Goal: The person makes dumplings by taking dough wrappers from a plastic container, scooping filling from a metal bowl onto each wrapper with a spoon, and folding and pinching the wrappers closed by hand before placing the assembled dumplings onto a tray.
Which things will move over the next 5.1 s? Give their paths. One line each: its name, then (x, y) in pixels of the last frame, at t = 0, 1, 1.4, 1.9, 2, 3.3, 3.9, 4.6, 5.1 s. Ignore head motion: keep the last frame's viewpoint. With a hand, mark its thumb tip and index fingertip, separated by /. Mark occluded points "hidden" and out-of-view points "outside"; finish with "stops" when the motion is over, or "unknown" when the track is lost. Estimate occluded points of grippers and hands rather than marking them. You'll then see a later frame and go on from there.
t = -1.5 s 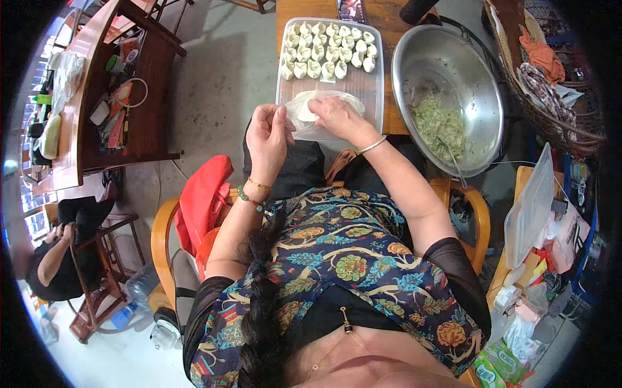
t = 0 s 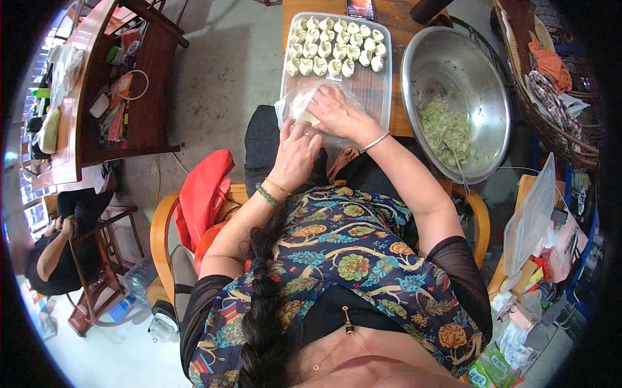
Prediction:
clear plastic bag of dough wrappers: (311, 107) (320, 98) (325, 97) (330, 99) (331, 99) (330, 99) (330, 98) (326, 98) (324, 100)
left hand: (314, 145)/(318, 140) (326, 113)/(296, 89) (308, 116)/(310, 103) (312, 112)/(316, 105) (309, 107)/(314, 104) (315, 107)/(315, 96) (312, 93)/(317, 96) (301, 94)/(308, 88) (298, 96)/(306, 92)
right hand: (317, 123)/(306, 104) (332, 116)/(336, 86) (326, 118)/(325, 90) (334, 118)/(333, 89) (333, 119)/(333, 89) (334, 115)/(333, 95) (327, 111)/(332, 90) (330, 109)/(335, 94) (328, 116)/(333, 99)

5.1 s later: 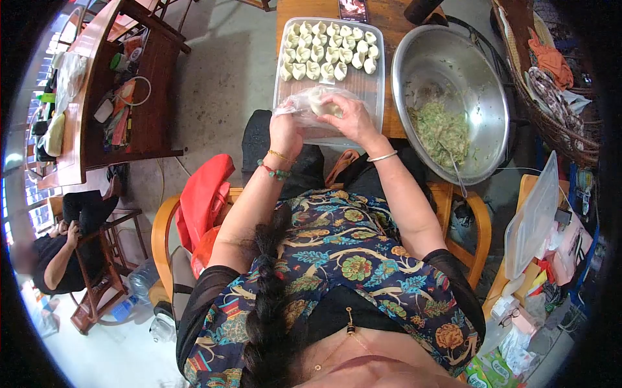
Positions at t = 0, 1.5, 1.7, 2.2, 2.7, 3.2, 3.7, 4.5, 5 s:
clear plastic bag of dough wrappers: (315, 104) (315, 105) (315, 104) (316, 102) (314, 99) (314, 100) (315, 102) (325, 99) (330, 96)
left hand: (290, 101)/(298, 96) (290, 103)/(297, 98) (289, 104)/(296, 99) (294, 101)/(301, 100) (315, 109)/(316, 107) (317, 111)/(316, 104) (316, 111)/(313, 101) (310, 108)/(311, 101) (328, 123)/(330, 117)
right hand: (319, 119)/(323, 103) (327, 117)/(330, 111) (328, 118)/(331, 110) (329, 116)/(332, 110) (323, 113)/(328, 105) (325, 107)/(327, 102) (325, 104)/(330, 99) (351, 91)/(353, 89) (363, 81)/(367, 77)

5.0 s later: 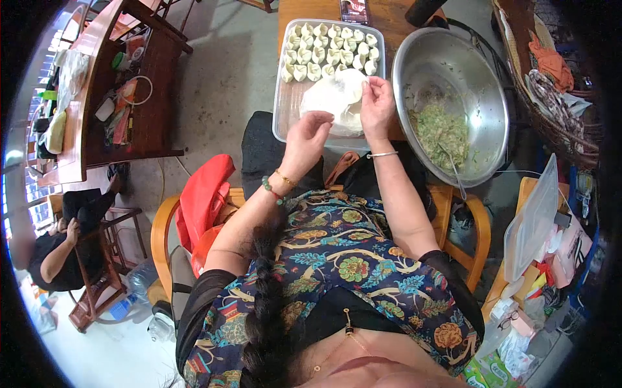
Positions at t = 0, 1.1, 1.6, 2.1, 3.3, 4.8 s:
round dough wrapper: hidden (333, 126) (341, 129) (343, 134) (342, 133) (343, 145)
round dough wrapper: hidden (330, 126) (339, 129) (340, 134) (339, 133) (340, 147)
left hand: (328, 124)/(330, 118) (288, 114)/(336, 112) unknown
right hand: (364, 83)/(368, 78) (330, 146)/(342, 138) (331, 144)/(338, 138) (339, 132)/(339, 138) (340, 135)/(338, 137) (344, 137)/(345, 136)

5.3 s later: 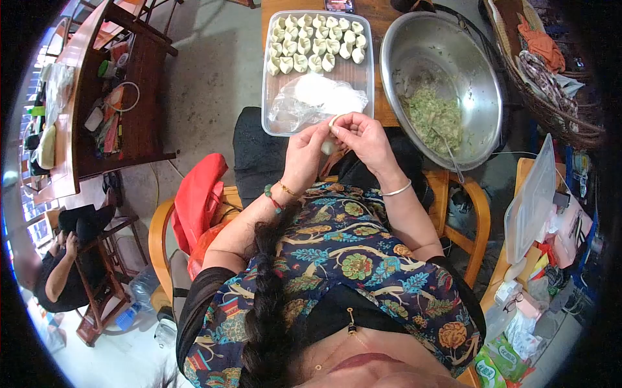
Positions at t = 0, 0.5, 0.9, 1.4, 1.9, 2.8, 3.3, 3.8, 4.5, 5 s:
round dough wrapper: (333, 135) (332, 138) (329, 139) (333, 131) (363, 128) (346, 129) (368, 144) (395, 160) (408, 160) (410, 160)
round dough wrapper: (329, 139) (327, 141) (324, 142) (320, 131) (314, 109) (294, 99) stops
metal spoon: (451, 155) (451, 155) (451, 155) (451, 155) (451, 155) (451, 155) (455, 154) (454, 144) (472, 132) (457, 149)
left hand: (326, 126)/(335, 122) (325, 128)/(333, 127) (321, 130)/(331, 131) (311, 120)/(321, 115) (301, 101)/(304, 98) (321, 114)/(350, 120) (368, 132)/(374, 130) (404, 154)/(401, 154) (419, 148)/(412, 155) (419, 146)/(413, 157)
right hand: (334, 128)/(333, 126) (332, 132)/(331, 131) (330, 130)/(332, 134) (341, 128)/(339, 125) (374, 124)/(374, 118) (339, 165)/(336, 145) (458, 172)/(468, 168) (463, 171)/(465, 158) (481, 141)/(479, 129) (475, 159)/(468, 151)

